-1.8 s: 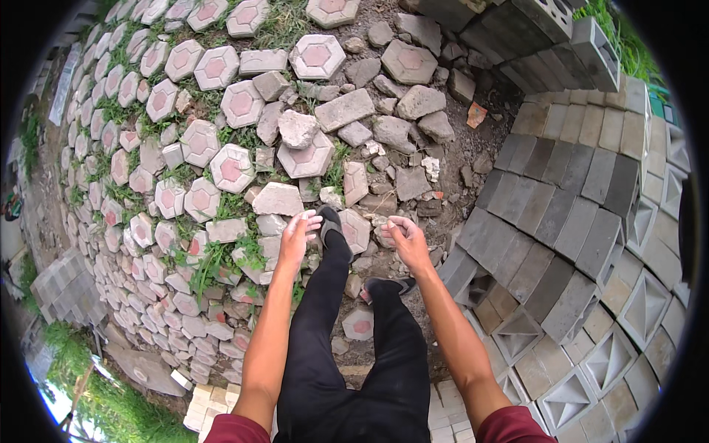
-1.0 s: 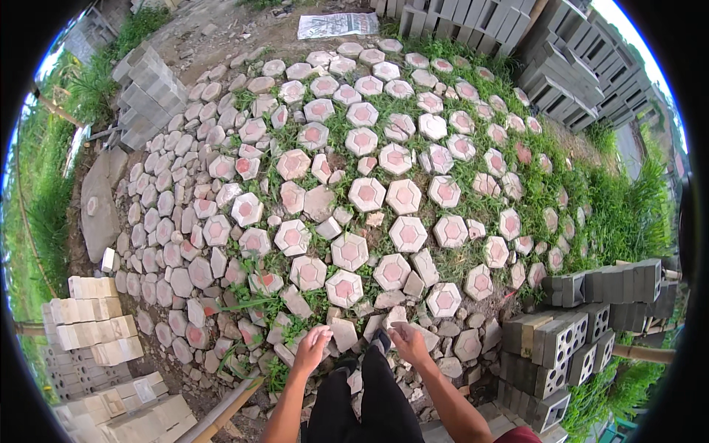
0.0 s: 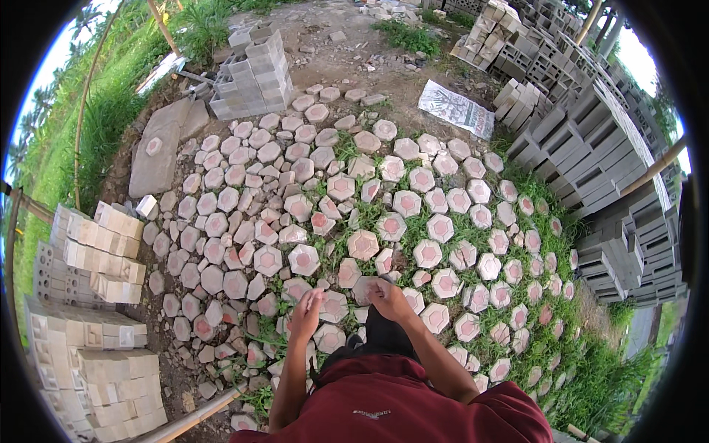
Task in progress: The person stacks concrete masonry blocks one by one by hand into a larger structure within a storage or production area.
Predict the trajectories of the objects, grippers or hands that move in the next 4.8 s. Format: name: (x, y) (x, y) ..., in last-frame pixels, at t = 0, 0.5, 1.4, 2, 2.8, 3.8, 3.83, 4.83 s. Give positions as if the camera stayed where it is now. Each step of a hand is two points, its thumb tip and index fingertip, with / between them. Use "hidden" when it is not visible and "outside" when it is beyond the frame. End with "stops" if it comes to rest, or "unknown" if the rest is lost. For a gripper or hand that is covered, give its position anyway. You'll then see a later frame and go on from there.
left hand: (320, 295)/(324, 291) (323, 181)/(325, 183) (234, 109)/(239, 112) (217, 97)/(221, 101) (206, 80)/(210, 82) (172, 75)/(175, 76) (171, 74)/(174, 75) (180, 46)/(182, 48)
right hand: (371, 292)/(372, 285) (367, 166)/(366, 166) (267, 93)/(270, 95) (238, 86)/(240, 88) (222, 69)/(224, 73) (188, 65)/(190, 67) (187, 64)/(189, 66) (190, 46)/(191, 47)

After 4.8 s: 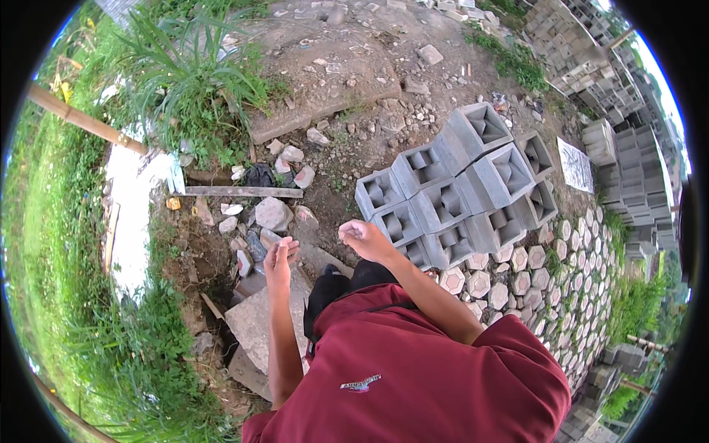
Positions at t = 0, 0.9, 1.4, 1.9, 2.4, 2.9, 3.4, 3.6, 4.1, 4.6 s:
light gray concrete breeze block with rectangular openings: (379, 193) (379, 193) (379, 193) (379, 193) (379, 193) (378, 191) (374, 193) (367, 185) (344, 189) (328, 231)
left hand: (282, 244)/(290, 240) (315, 102)/(322, 106) (377, 96)/(380, 104) (396, 106)/(394, 114) (382, 154)/(379, 158) (373, 180)/(374, 177) (365, 180)/(370, 179) (356, 170)/(360, 171) (381, 179)/(358, 193) (374, 219)/(358, 234)
right hand: (344, 236)/(342, 232) (355, 114)/(356, 115) (402, 123)/(401, 126) (406, 133)/(404, 137) (375, 200)/(370, 204) (375, 203)/(366, 211) (364, 202)/(361, 212) (353, 192)/(348, 203) (323, 197)/(324, 210) (273, 268)/(276, 284)

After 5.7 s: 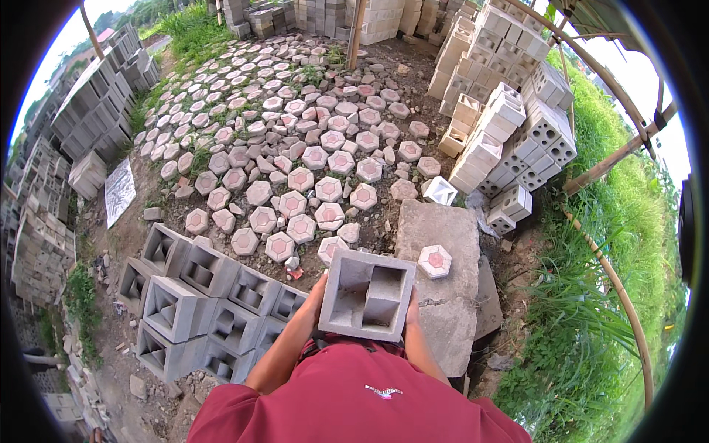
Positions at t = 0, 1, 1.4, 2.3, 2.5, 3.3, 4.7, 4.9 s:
light gray concrete breeze block with rectangular openings: (367, 295) (304, 133) (297, 103) (273, 58) (261, 49) (257, 25) (274, 7) (280, 4)
left hand: (330, 270)/(350, 278) (268, 129)/(279, 132) (265, 96)/(276, 102) (248, 57)/(258, 59) (241, 53)/(249, 54) (242, 26)/(246, 29) (265, 5)/(268, 9) (270, 2)/(273, 5)
right hand: (414, 282)/(398, 276) (332, 106)/(320, 114) (322, 83)/(312, 89) (292, 44)/(286, 47) (278, 32)/(272, 39) (275, 11)/(269, 16) outside/(285, 2) outside

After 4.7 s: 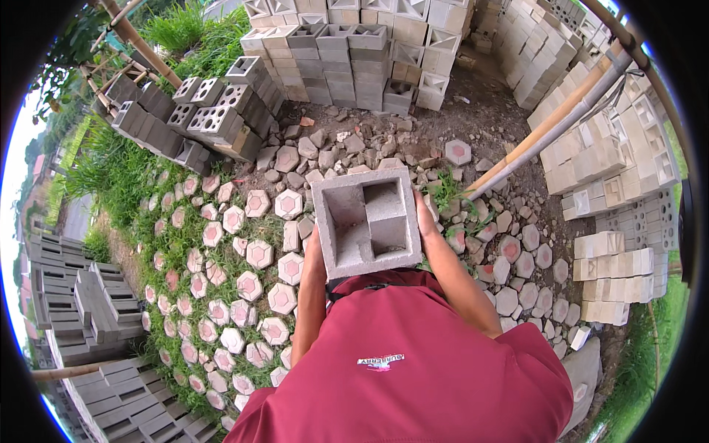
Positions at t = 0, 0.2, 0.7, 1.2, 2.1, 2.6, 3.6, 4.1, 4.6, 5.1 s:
light gray concrete breeze block with rectangular openings: (367, 221) (357, 181) (342, 151) (372, 121) (404, 100) (401, 101) (398, 90) (397, 88) (403, 88) (403, 88)
left hand: (318, 221)/(330, 219) (313, 181)/(325, 183) (307, 159)/(319, 162) (343, 133)/(350, 138) (382, 95)/(381, 105) (376, 101)/(383, 108) (378, 99)/(381, 98) (377, 101)/(380, 98) (380, 95)/(386, 96) (351, 114)/(354, 115)
right hand: (415, 186)/(393, 186) (409, 153)/(392, 151) (389, 122)/(379, 125) (390, 115)/(392, 124) (420, 103)/(424, 111) (416, 101)/(420, 105) (410, 89)/(414, 90) (407, 84)/(411, 89) (412, 89)/(414, 94) (385, 89)/(385, 93)

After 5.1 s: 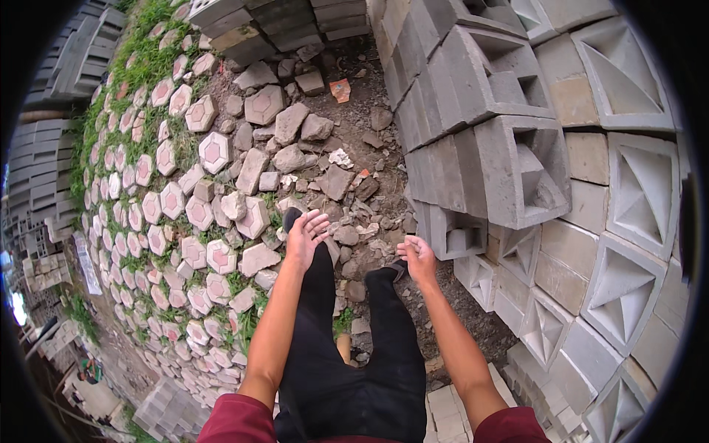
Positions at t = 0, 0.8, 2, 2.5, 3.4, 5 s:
left hand: (303, 214)/(319, 211) (185, 308)/(195, 294) (132, 372)/(134, 352) (130, 387)/(131, 378) (128, 404)/(127, 399) (125, 413)/(125, 410)
right hand: (407, 241)/(406, 238) (194, 264)/(206, 261) (102, 305)/(107, 307) (105, 357)/(108, 355) (115, 385)/(117, 383) (109, 399)/(111, 398)

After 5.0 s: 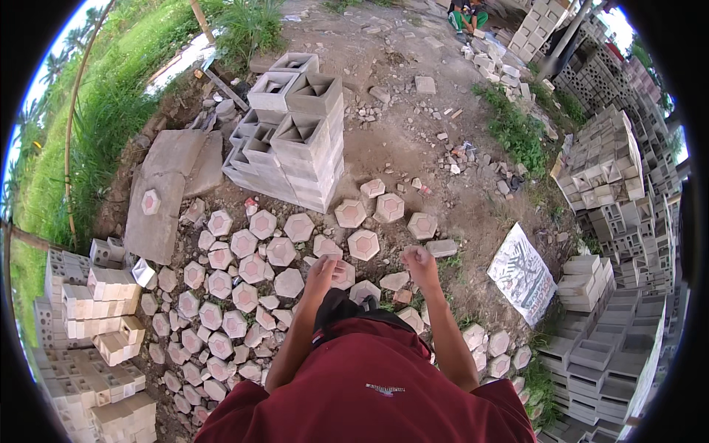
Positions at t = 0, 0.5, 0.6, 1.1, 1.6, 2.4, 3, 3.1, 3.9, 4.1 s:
dark gray concrete breeze block with triangular pattern: (316, 97) (316, 97) (316, 97) (316, 97) (316, 97) (311, 115) (326, 107) (323, 112) (321, 210) (338, 249)
left hand: (333, 258)/(339, 260) (331, 155)/(335, 158) (326, 131)/(331, 134) (303, 120)/(308, 121) (280, 123)/(282, 126) (290, 129)/(286, 139) (307, 132)/(311, 131) (308, 140)/(311, 139) (349, 253)/(335, 245) (382, 290)/(362, 291)
right hand: (406, 251)/(402, 252) (394, 149)/(391, 153) (389, 128)/(386, 133) (365, 92)/(365, 99) (326, 79)/(325, 85) (309, 81)/(307, 98) (305, 74)/(308, 94) (301, 79)/(303, 99) (268, 197)/(285, 217) (277, 258)/(301, 271)

